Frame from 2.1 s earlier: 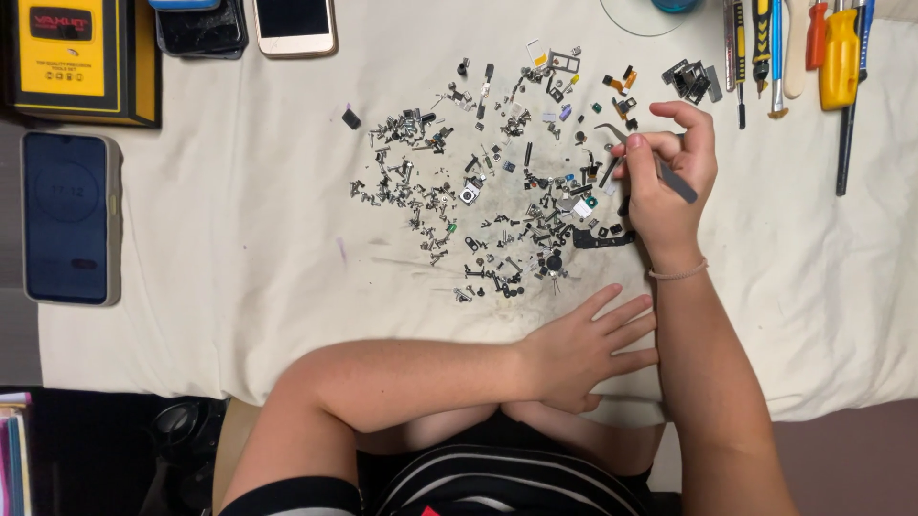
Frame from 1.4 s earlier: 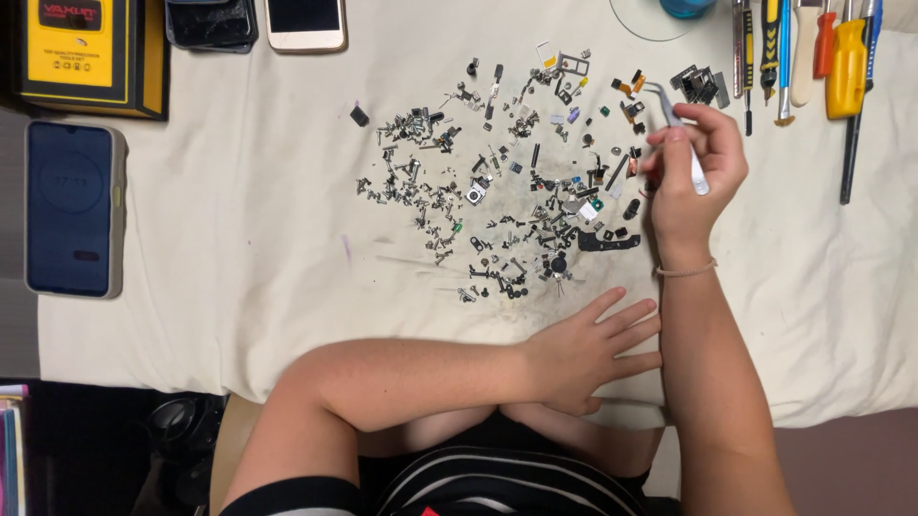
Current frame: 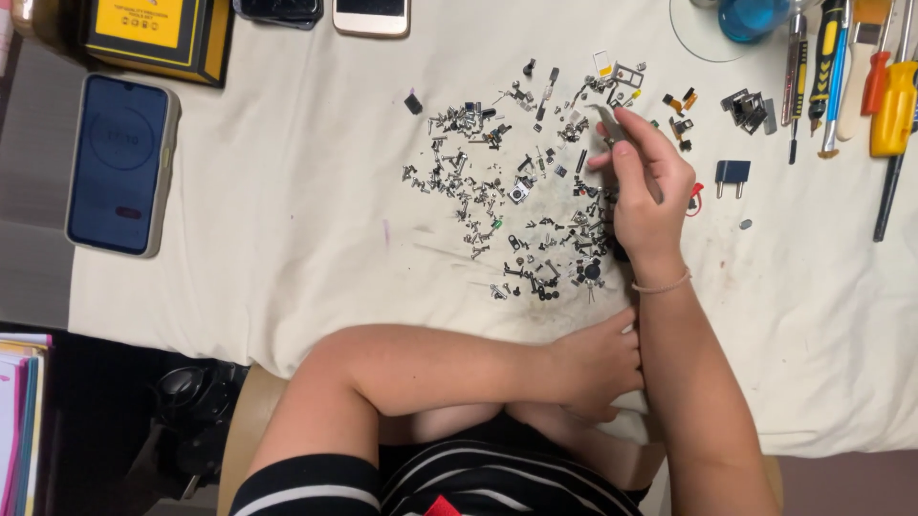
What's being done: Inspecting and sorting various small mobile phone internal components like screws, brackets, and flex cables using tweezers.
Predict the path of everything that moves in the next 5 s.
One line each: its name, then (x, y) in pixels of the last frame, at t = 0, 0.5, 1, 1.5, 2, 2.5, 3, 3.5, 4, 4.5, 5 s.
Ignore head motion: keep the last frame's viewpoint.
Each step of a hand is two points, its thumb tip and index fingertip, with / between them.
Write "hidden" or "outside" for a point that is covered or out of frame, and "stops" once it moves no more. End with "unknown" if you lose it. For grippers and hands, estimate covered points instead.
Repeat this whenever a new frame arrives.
curved metal tweezers: (627, 149) (629, 162) (591, 151) (541, 161) (531, 152) (571, 177) (570, 196) (654, 203) (671, 192) (684, 184) (684, 179)
right hand: (624, 143)/(617, 112) (613, 144)/(622, 139) (584, 154)/(584, 144) (542, 165)/(537, 147) (538, 159)/(532, 139) (554, 176)/(550, 177) (556, 193)/(564, 176) (627, 187)/(643, 174) (652, 179)/(648, 175) (672, 175)/(673, 166) (667, 168)/(665, 168)

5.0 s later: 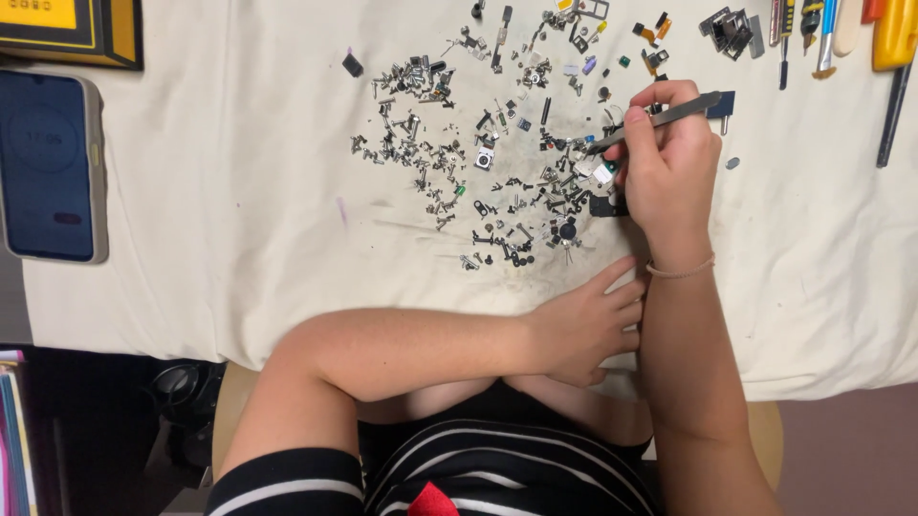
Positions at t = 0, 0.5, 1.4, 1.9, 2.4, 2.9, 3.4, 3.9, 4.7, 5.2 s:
curved metal tweezers: (657, 120) (657, 119) (823, 47) (824, 46) (796, 65) (684, 132) (657, 146) (591, 151) (553, 158) (553, 179)
small gray metal shield plate: (582, 168) (585, 164) (751, 21) (743, 34) (743, 34) (743, 34) hidden hidden hidden hidden
left hand: (608, 380)/(636, 339) (606, 380)/(648, 336) (603, 377)/(674, 325) (603, 376)/(674, 324) (602, 377)/(673, 326) (602, 370)/(671, 327) (599, 374)/(667, 331) (603, 372)/(657, 331) stops
right hand: (637, 109)/(635, 111) (635, 107)/(631, 104) (823, 22)/(817, 25) (822, 19)/(809, 23) (800, 39)/(779, 27) (669, 123)/(644, 131) (639, 141)/(613, 142) (572, 147)/(558, 139) (549, 156)/(536, 148) (540, 174)/(522, 166)

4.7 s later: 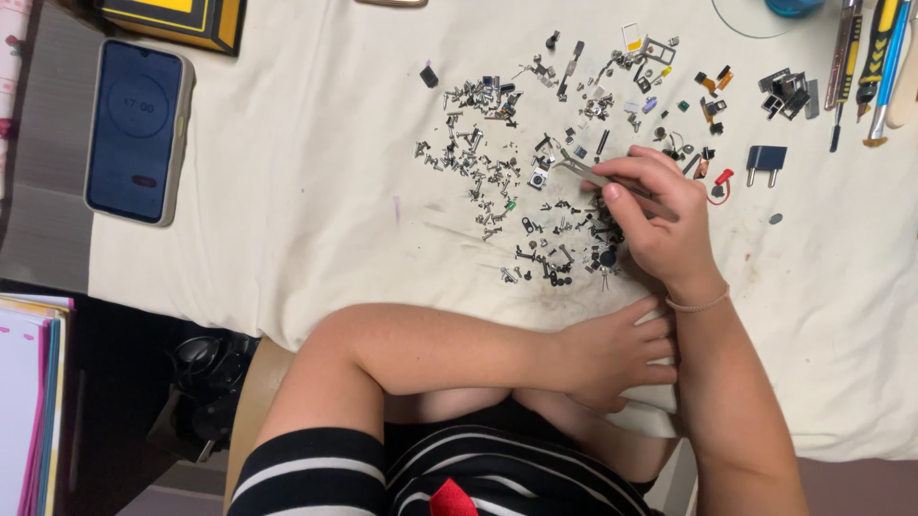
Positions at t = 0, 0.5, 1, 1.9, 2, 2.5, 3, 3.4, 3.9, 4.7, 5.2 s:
curved metal tweezers: (610, 185) (609, 204) (606, 90) (618, 98) (671, 93) (868, 148) (870, 146) (855, 171) (848, 132) (728, 85) (704, 85)
left hand: (621, 402)/(681, 370) (620, 403)/(679, 370) (627, 405)/(667, 373) (624, 409)/(672, 371) (618, 407)/(668, 369) (619, 403)/(699, 367) (638, 413)/(702, 367) (658, 395)/(713, 318) (658, 395)/(723, 330) (660, 395)/(690, 327) (661, 393)/(691, 325)
right hand: (607, 183)/(594, 173) (597, 198)/(580, 189) (584, 81)/(578, 63) (594, 85)/(586, 80) (647, 77)/(640, 70) (866, 126)/(856, 114) (880, 130)/(914, 102) (866, 154)/(860, 131) (851, 112)/(838, 96) (725, 87)/(734, 73) (701, 88)/(701, 73)

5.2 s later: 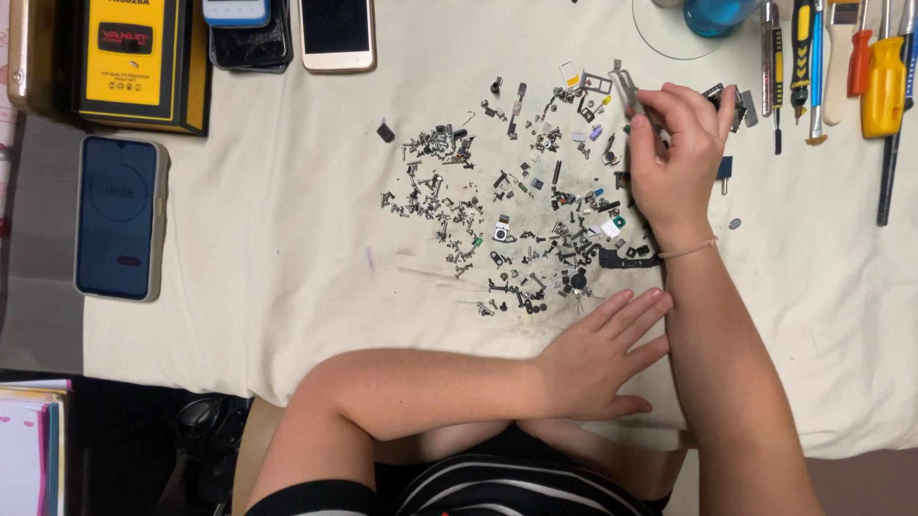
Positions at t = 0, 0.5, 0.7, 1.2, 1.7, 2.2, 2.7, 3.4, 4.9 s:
curved metal tweezers: (641, 112) (638, 117) (637, 119) (642, 118) (629, 134) (602, 131) (607, 125) (585, 88) (641, 108)
left hand: (649, 410)/(669, 338) (650, 410)/(667, 340) (650, 411)/(667, 342) (651, 411)/(670, 342) (650, 410)/(674, 338) (651, 411)/(668, 339) (650, 411)/(668, 339) (650, 408)/(654, 326) (650, 411)/(674, 320)
right hand: (639, 115)/(636, 101) (635, 119)/(633, 101) (632, 121)/(627, 109) (645, 118)/(641, 109) (624, 134)/(625, 122) (595, 138)/(584, 115) (603, 132)/(597, 110) (585, 88)/(577, 68) (619, 92)/(597, 93)

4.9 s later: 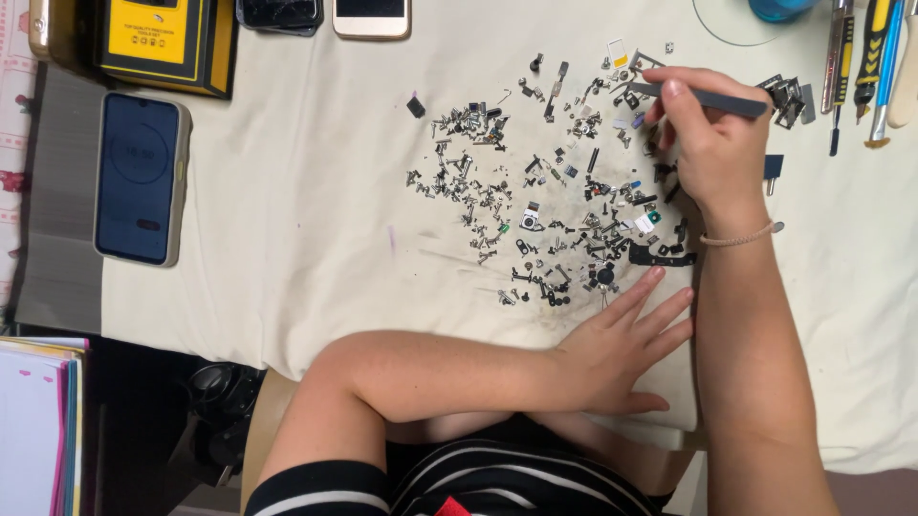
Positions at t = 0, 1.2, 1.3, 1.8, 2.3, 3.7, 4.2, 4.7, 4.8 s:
curved metal tweezers: (691, 96) (659, 107) (657, 108) (664, 61) (762, 20) (741, 110) (737, 93) (768, 113) (747, 130)
orange and black flex cable: (717, 89) (717, 89) (717, 89) (717, 89) (717, 89) (709, 89) (699, 69) (676, 89) (676, 89)
right hand: (669, 77)/(644, 77) (635, 93)/(621, 78) (628, 97)/(640, 90) (690, 74)/(682, 58) (759, 49)/(738, 57) (745, 125)/(730, 111) (730, 104)/(727, 89) (781, 129)/(770, 113) (759, 144)/(747, 131)

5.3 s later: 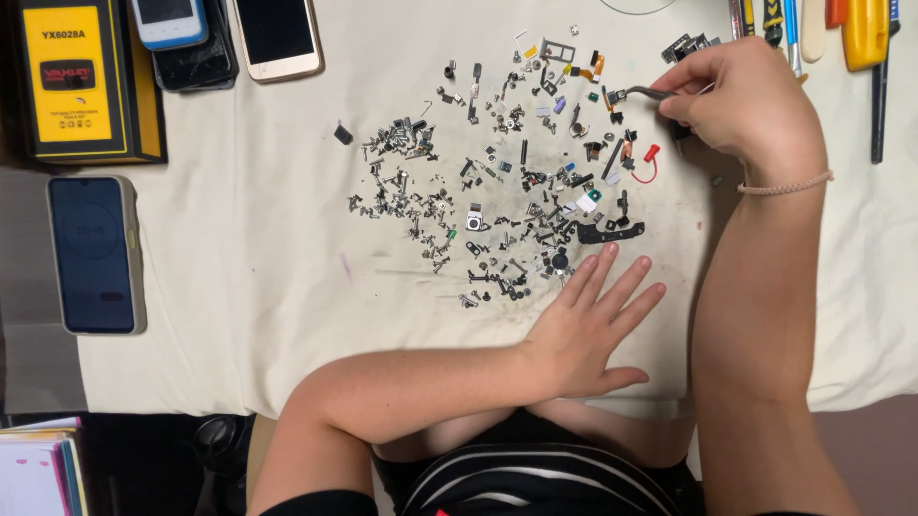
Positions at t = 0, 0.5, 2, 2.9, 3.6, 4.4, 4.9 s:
curved metal tweezers: (657, 95) (604, 161) (522, 185) (562, 202) (547, 195) (734, 72) (682, 134)
right hand: (668, 106)/(657, 94) (627, 173)/(622, 163) (532, 191)/(517, 182) (591, 195)/(580, 202) (577, 176)/(559, 187) (744, 83)/(738, 72) (680, 113)/(700, 94)

